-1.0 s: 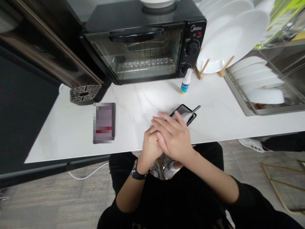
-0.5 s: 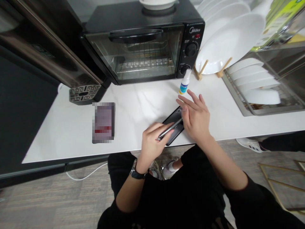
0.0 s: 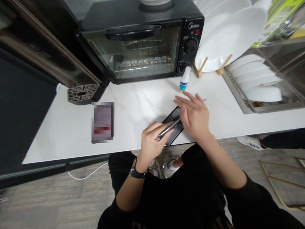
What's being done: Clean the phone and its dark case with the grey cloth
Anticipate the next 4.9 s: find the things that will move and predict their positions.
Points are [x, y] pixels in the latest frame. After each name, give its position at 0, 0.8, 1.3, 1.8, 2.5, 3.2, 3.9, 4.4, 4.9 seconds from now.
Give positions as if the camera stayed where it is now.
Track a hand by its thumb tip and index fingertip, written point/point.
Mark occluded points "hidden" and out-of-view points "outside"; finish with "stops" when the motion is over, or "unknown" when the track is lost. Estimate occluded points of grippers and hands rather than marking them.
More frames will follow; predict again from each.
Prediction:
black smartphone: [177, 122] [177, 122] [178, 122] [182, 119] [183, 120] [182, 116] [177, 122] [180, 121] [177, 121]
grey cloth: hidden hidden hidden [180, 120] [180, 119] [183, 115] [181, 112] [165, 124] [176, 120]
left hand: [173, 130]/[174, 125] [173, 129]/[175, 125] [169, 129]/[172, 129] [166, 130]/[168, 132] [167, 130]/[168, 133] [168, 128]/[170, 131] [173, 129]/[175, 125] [169, 130]/[169, 135] unknown
right hand: [181, 107]/[172, 102] [182, 108]/[173, 101] [168, 120]/[161, 104] [153, 133]/[146, 114] [154, 134]/[148, 121] [158, 127]/[153, 116] [180, 105]/[172, 100] [169, 119]/[163, 100] [153, 133]/[147, 118]

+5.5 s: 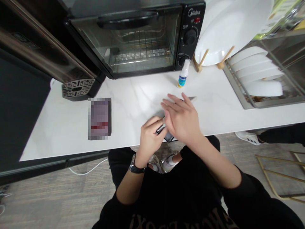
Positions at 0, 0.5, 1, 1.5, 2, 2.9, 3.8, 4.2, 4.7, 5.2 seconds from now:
black smartphone: [173, 117] [175, 119] [175, 117] [179, 113] [179, 112] [173, 116] [178, 112] [173, 115] [174, 115] [169, 123]
grey cloth: [177, 111] [180, 107] [182, 106] [185, 109] [179, 111] [179, 107] [175, 114] [177, 109] [179, 102] [187, 108]
left hand: [166, 124]/[168, 128] [171, 125]/[173, 119] [171, 125]/[173, 119] [164, 124]/[166, 130] [161, 124]/[164, 130] [170, 124]/[171, 120] [162, 124]/[162, 129] [170, 123]/[171, 122] [170, 123]/[171, 122] [169, 126]/[169, 127]
right hand: [165, 113]/[160, 106] [182, 99]/[174, 103] [184, 95]/[176, 98] [159, 118]/[155, 112] [153, 121]/[149, 111] [179, 96]/[173, 95] [151, 123]/[143, 112] [175, 99]/[167, 96] [178, 96]/[169, 90] [168, 111]/[160, 105]

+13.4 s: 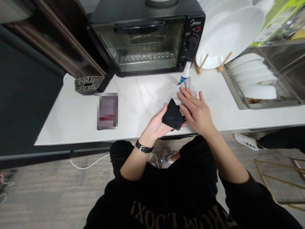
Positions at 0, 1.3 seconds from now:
right hand: [181, 109]/[176, 93] [168, 126]/[171, 94]

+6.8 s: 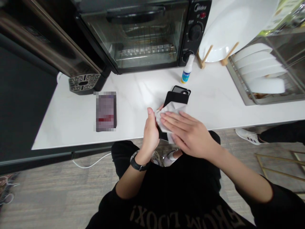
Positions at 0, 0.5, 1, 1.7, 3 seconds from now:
black smartphone: [173, 113] [162, 123] [152, 132] [175, 105] [172, 117]
dark phone case: [179, 99] [179, 99] [179, 99] [179, 99] [172, 117]
grey cloth: [171, 117] [177, 111] [146, 104] [142, 98] [142, 98]
right hand: [173, 134]/[159, 121] [177, 132]/[164, 117] [140, 102]/[136, 107] [190, 107]/[188, 85] [177, 103]/[170, 96]

